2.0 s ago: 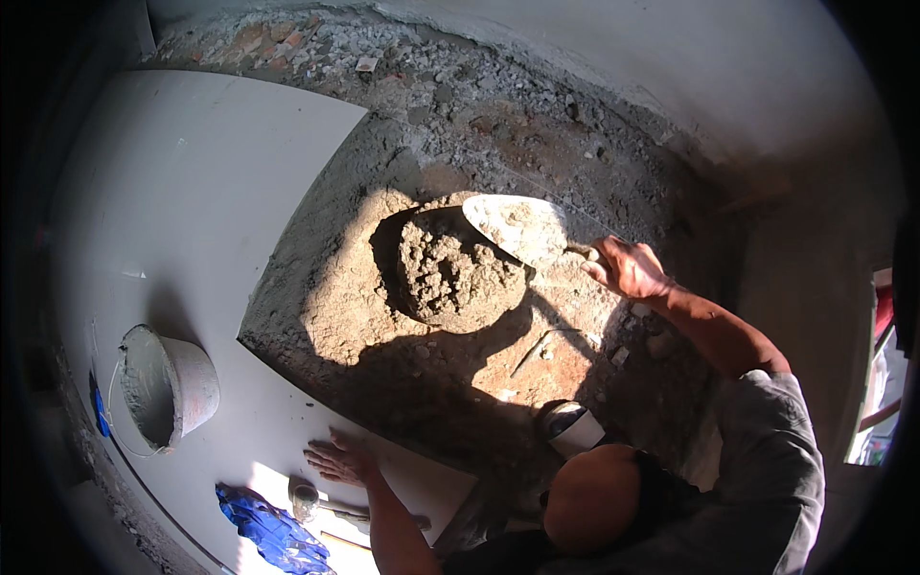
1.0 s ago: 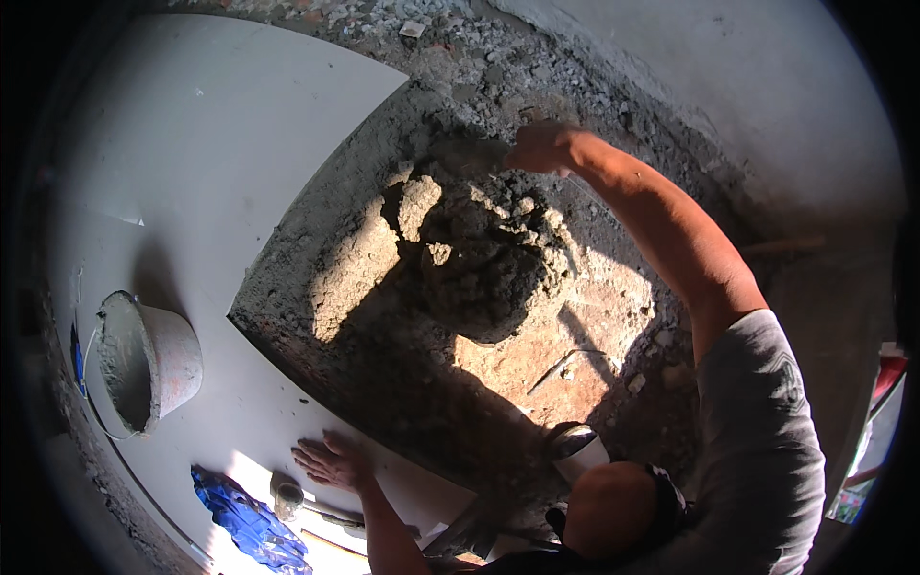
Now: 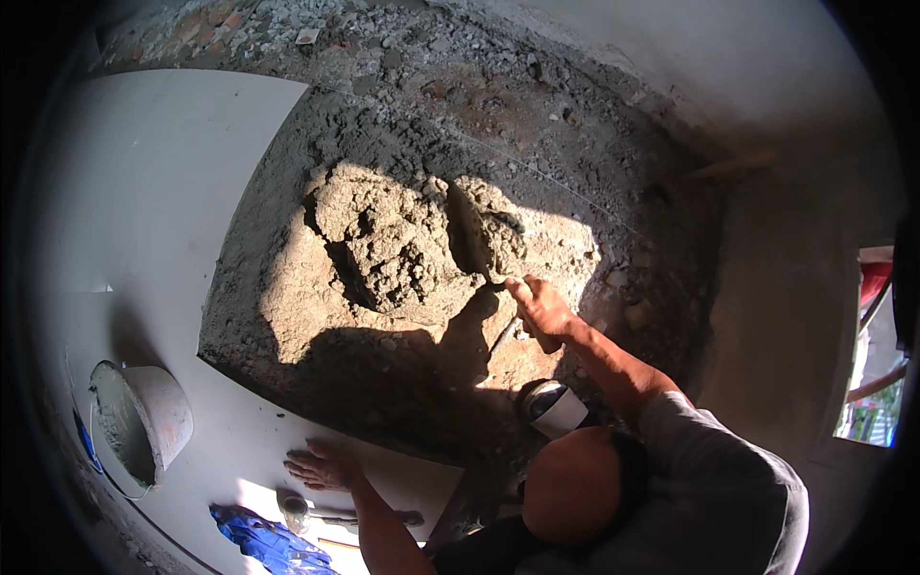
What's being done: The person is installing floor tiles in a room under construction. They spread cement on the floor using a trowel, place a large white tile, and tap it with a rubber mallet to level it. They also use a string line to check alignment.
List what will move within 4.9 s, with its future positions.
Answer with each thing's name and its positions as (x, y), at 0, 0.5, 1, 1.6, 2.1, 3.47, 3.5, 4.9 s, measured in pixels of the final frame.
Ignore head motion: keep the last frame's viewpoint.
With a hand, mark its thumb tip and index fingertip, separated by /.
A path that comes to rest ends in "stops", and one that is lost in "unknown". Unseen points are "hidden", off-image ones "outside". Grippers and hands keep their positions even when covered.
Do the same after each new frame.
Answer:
cement trowel with wooden handle: (492, 250) (563, 263) (508, 200) (425, 360) (445, 278) (542, 321) (546, 323) (577, 278)
right hand: (509, 284)/(517, 296) (592, 307)/(605, 296) (544, 227)/(549, 215) (485, 357)/(490, 353) (497, 302)/(497, 284) (578, 331)/(576, 316) (579, 345)/(578, 328) (564, 298)/(559, 308)

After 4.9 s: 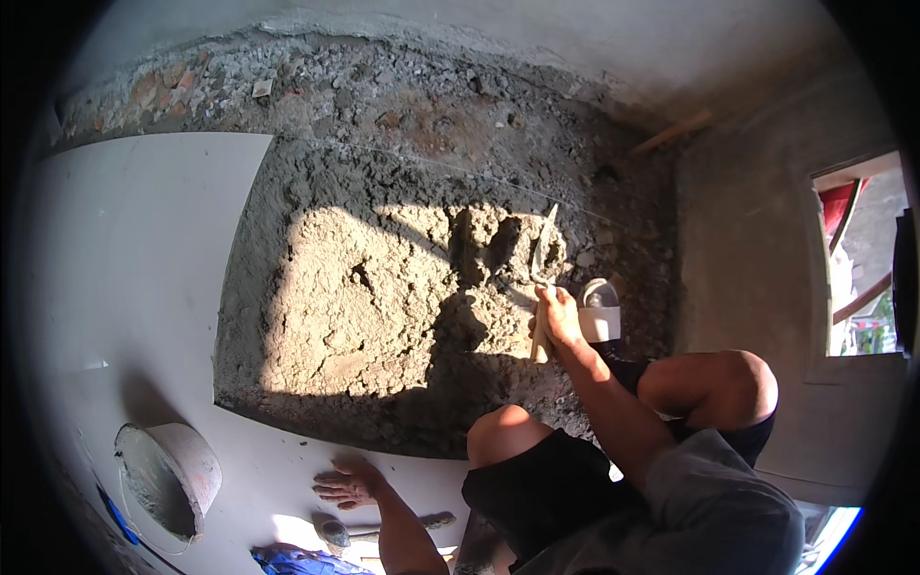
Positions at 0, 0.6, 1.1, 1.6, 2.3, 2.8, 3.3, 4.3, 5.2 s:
cement trowel with wooden handle: (545, 266) (445, 224) (329, 203) (340, 189) (508, 212) (311, 201) (296, 347) (273, 388) (407, 245)
right hand: (536, 286)/(535, 296) (452, 239)/(457, 246) (352, 222)/(368, 214) (374, 186)/(380, 182) (531, 235)/(542, 232) (339, 222)/(355, 219) (346, 310)/(341, 321) (308, 386)/(303, 374) (441, 258)/(454, 262)

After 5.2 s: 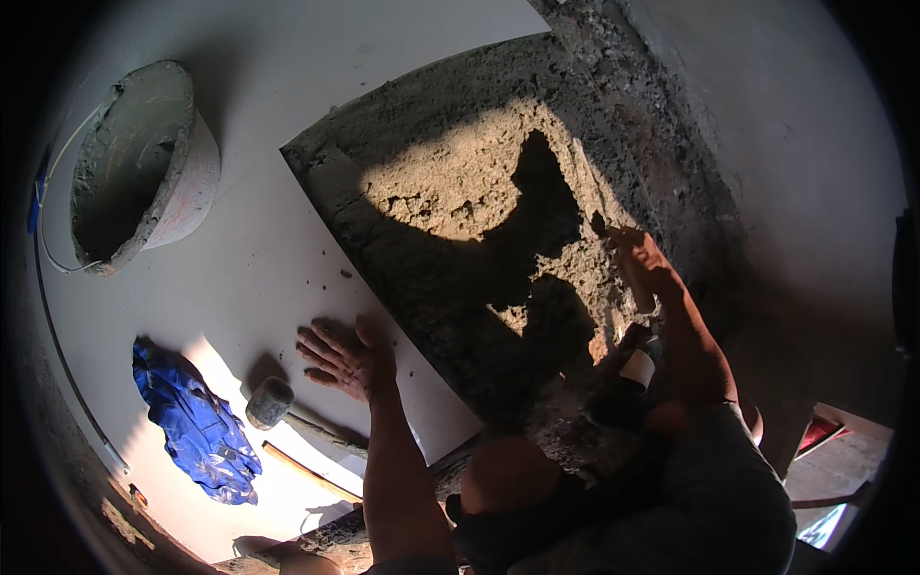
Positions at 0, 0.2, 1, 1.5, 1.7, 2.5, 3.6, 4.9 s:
cement trowel with wooden handle: (592, 204) (539, 223) (458, 206) (449, 221) (475, 314) (538, 387) (595, 356) (657, 321)
right hand: (612, 236)/(611, 248) (551, 256)/(553, 268) (486, 229)/(496, 222) (469, 240)/(474, 237) (502, 320)/(520, 316) (568, 395)/(581, 391) (582, 377)/(588, 379) (626, 342)/(620, 347)

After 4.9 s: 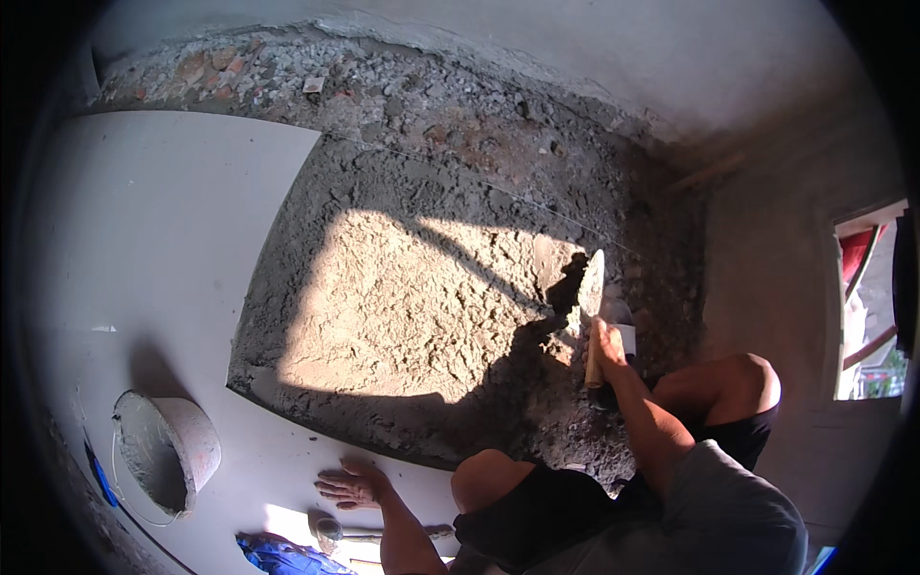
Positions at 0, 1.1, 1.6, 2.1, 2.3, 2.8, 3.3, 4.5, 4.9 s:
cement trowel with wooden handle: (591, 299) hidden (537, 390) (537, 390) (537, 390) (537, 390) (537, 390) hidden hidden
left hand: (343, 462)/(318, 477) outside outside unknown
right hand: (586, 326)/(588, 331) (610, 175)/(616, 182) (680, 366)/(684, 355) (752, 538)/(703, 505) (774, 364)/(754, 361) (729, 418)/(715, 405) (702, 555)/(686, 539) outside outside

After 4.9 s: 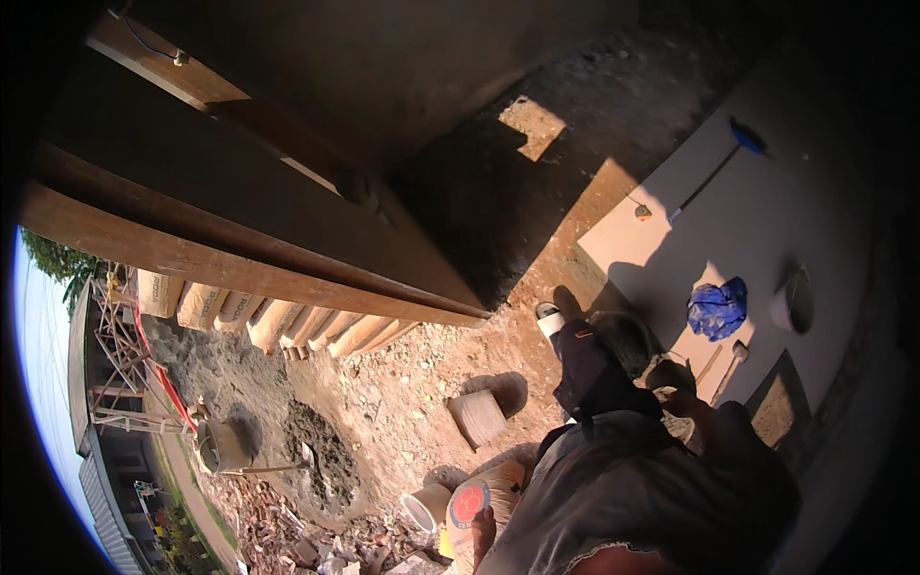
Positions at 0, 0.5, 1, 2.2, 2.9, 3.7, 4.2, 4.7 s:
pair of white flip-flops with green straps: (359, 190) (359, 190) (359, 190) (371, 160) (362, 200) (359, 188) stops
wooden stick wound with string line: hidden hidden hidden (369, 232) (426, 200) (474, 167) (489, 157) (497, 122)
left hand: (491, 508)/(491, 512) (466, 290)/(460, 298) (374, 218)/(370, 221) (379, 237)/(374, 240) (437, 181)/(441, 186) (481, 157)/(480, 162) (490, 158)/(491, 152) (495, 123)/(501, 120)
right hand: (667, 413)/(677, 414) (614, 242)/(623, 248) (560, 166)/(573, 174) (373, 145)/(377, 150) (345, 195)/(348, 196) (479, 132)/(488, 140) (512, 116)/(518, 122) (479, 118)/(483, 125)

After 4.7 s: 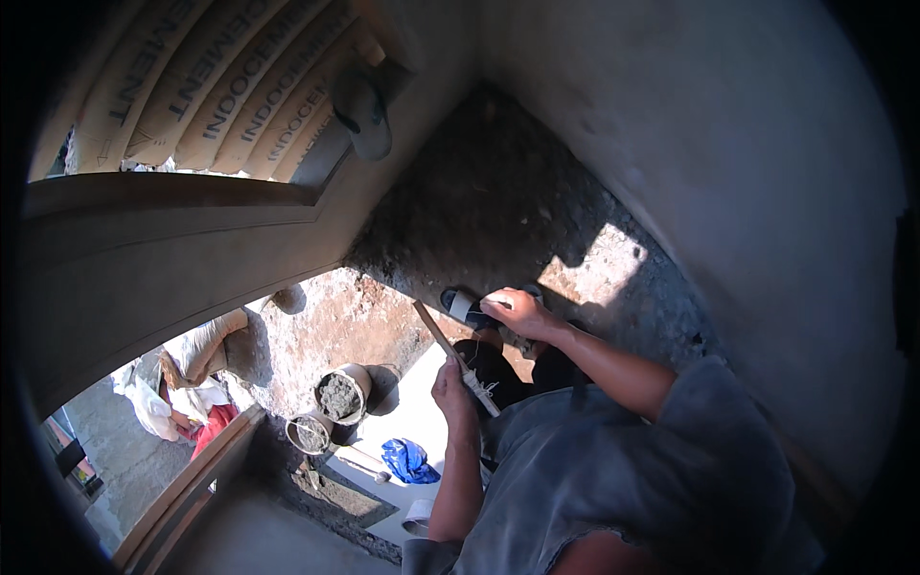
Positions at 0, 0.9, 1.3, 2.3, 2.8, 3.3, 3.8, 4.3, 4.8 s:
wooden stick wound with string line: (456, 358) (425, 283) (450, 296) (211, 421) (195, 423) (236, 427) (246, 428) (237, 406) (203, 401)
left hand: (448, 361)/(464, 360) (423, 284)/(432, 282) (429, 295)/(441, 293) (300, 527)/(302, 526) (287, 524)/(291, 525) (286, 502)/(285, 495) (280, 532)/(280, 528) (251, 529)/(253, 527) (215, 524)/(216, 521)
right hand: (490, 307)/(487, 305) (475, 184)/(476, 178) (419, 281)/(426, 286) (209, 427)/(217, 418) (197, 430)/(196, 420) (238, 430)/(240, 429) (252, 437)/(249, 429) (241, 414)/(238, 406) (209, 411)/(208, 402)

